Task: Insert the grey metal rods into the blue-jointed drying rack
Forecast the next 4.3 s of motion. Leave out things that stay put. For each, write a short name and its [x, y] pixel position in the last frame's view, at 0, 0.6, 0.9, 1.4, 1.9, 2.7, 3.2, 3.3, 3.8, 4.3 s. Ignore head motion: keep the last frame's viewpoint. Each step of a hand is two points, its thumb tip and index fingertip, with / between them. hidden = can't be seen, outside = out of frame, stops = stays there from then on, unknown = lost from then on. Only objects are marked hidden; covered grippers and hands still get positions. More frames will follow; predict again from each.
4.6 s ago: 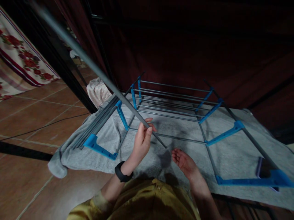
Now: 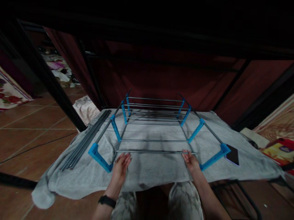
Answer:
grey metal rod: [156, 152] [158, 152] [156, 152] [159, 154] [159, 156] [158, 156] [157, 154] [157, 154] [153, 152] [148, 144]
left hand: [126, 158]/[125, 156] [126, 155]/[126, 154] [121, 155]/[121, 153] [123, 156]/[122, 155] [129, 156]/[128, 156] [134, 156]/[133, 155] [136, 152]/[135, 151] [137, 152]/[135, 151] [144, 150]/[142, 150] [154, 146]/[152, 145]
right hand: [188, 153]/[189, 152] [187, 149]/[190, 150] [187, 148]/[189, 150] [189, 151]/[190, 152] [189, 155]/[190, 154] [188, 156]/[188, 156] [189, 159]/[189, 158] [190, 160]/[189, 158] [188, 161]/[189, 158] [185, 162]/[185, 158]

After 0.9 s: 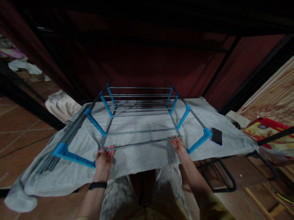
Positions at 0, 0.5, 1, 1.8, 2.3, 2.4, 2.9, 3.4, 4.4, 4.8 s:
grey metal rod: [143, 143] [146, 145] [147, 146] [145, 147] [144, 145] [144, 145] [140, 144] [133, 137] [149, 128] [152, 141]
left hand: [105, 150]/[105, 148] [107, 151]/[107, 151] [114, 150]/[113, 150] [120, 149]/[118, 149] [121, 146]/[119, 145] [121, 146]/[120, 145] [127, 143]/[126, 143] [136, 139]/[135, 138] [146, 139]/[148, 131] [145, 149]/[152, 142]
right hand: [175, 135]/[177, 138] [177, 138]/[177, 140] [176, 142]/[177, 141] [175, 143]/[176, 143] [177, 146]/[177, 145] [177, 146]/[177, 145] [176, 147]/[176, 145] [172, 149]/[173, 145] [167, 146]/[166, 145] [169, 146]/[169, 143]

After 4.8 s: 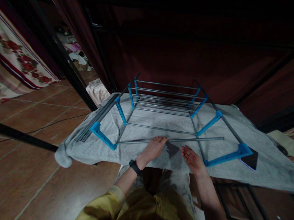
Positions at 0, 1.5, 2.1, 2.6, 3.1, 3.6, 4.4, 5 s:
grey metal rod: [170, 140] [163, 144] [161, 143] [161, 144] [162, 146] [163, 145] [161, 144] [158, 143]
left hand: [161, 146]/[169, 141] [143, 142]/[146, 141] [131, 142]/[133, 139] [129, 143]/[131, 140] [135, 145]/[138, 144] [135, 146]/[138, 144] [129, 139]/[124, 140] [131, 141]/[130, 141]
right hand: [187, 150]/[186, 147] [194, 149]/[195, 149] [195, 147]/[197, 148] stops

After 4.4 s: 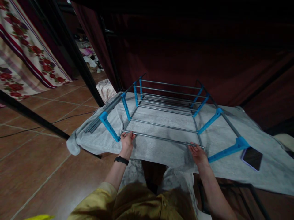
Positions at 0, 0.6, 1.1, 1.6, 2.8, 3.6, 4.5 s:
left hand: [132, 132]/[128, 133] [133, 134]/[132, 133] [135, 136]/[133, 136] [136, 135]/[135, 136] [137, 130]/[135, 131] [141, 129]/[139, 131] [134, 135]/[137, 131]

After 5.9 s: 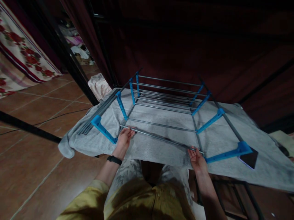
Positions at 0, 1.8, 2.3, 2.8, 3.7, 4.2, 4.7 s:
grey metal rod: [160, 138] [160, 139] [157, 138] [159, 138] [152, 128] [149, 122] [151, 110]
right hand: [196, 149]/[197, 150] [204, 138]/[205, 142] [200, 139]/[201, 141] [196, 142]/[198, 145] [190, 148]/[190, 146] [171, 146]/[170, 146] [175, 146]/[175, 145]

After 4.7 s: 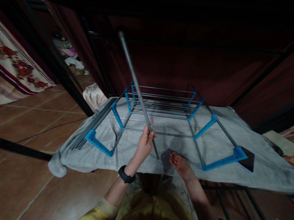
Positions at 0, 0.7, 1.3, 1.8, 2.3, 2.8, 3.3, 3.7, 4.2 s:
grey metal rod: [147, 120] [156, 138] [153, 145] [154, 145] [156, 145] [157, 145] stops
left hand: [155, 133]/[154, 124] [147, 144]/[156, 138] [144, 146]/[151, 144] [134, 146]/[136, 145] [128, 145]/[128, 143] [129, 146]/[129, 143] [128, 147]/[129, 144] [129, 147]/[130, 144] [130, 148]/[132, 144]
right hand: [174, 155]/[174, 154] [183, 146]/[184, 143] [186, 146]/[188, 147] [188, 145]/[191, 147] [190, 145]/[194, 150] [190, 147]/[192, 150] stops

